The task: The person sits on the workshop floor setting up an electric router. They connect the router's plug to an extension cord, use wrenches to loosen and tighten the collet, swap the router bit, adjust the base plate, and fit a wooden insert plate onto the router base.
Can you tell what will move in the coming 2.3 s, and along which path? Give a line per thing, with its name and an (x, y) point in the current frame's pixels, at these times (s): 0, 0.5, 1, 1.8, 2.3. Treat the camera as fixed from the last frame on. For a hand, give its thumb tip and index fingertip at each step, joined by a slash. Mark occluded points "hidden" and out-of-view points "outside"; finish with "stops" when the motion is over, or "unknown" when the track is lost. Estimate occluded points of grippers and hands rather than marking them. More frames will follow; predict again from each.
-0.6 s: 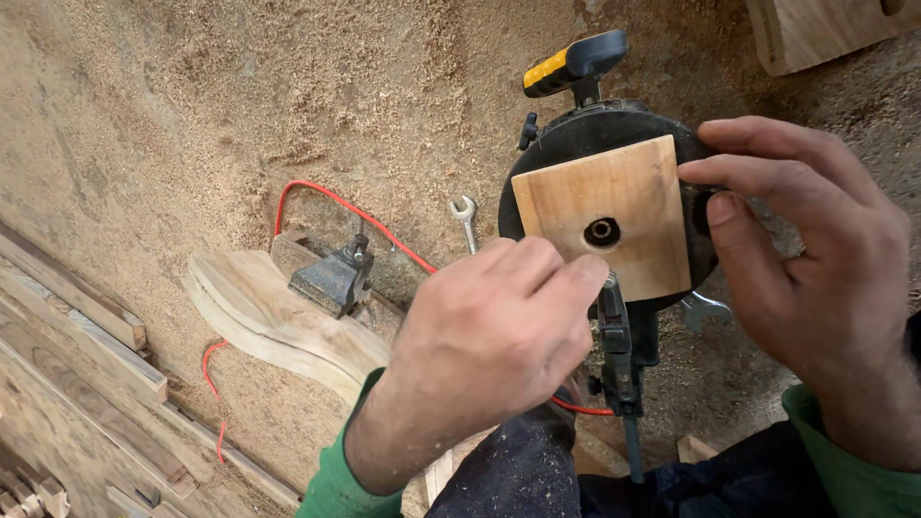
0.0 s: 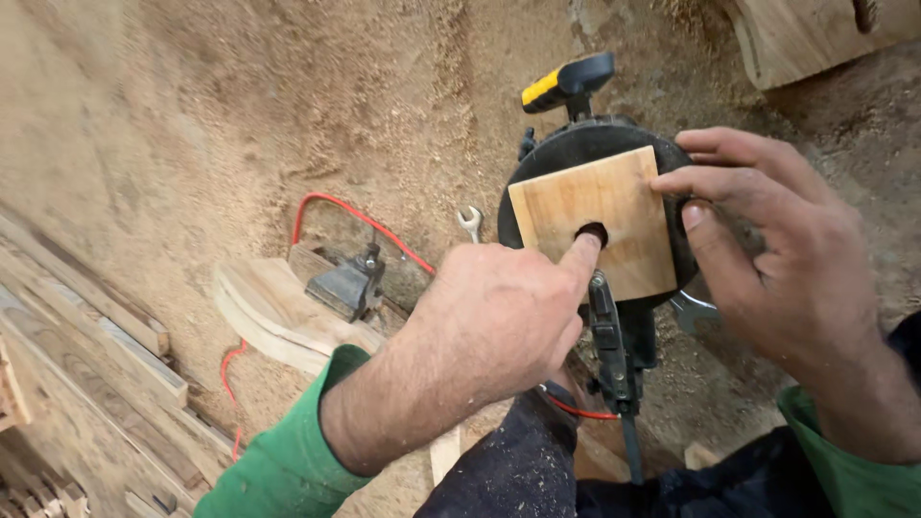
left hand: (568, 316)/(583, 242) (569, 278)/(574, 248) (585, 280)/(594, 235) (581, 274)/(597, 230) (588, 264)/(591, 218)
right hand: (694, 210)/(672, 182) (733, 185)/(717, 156) (719, 194)/(710, 173) (714, 201)/(702, 177) (685, 213)/(686, 213)

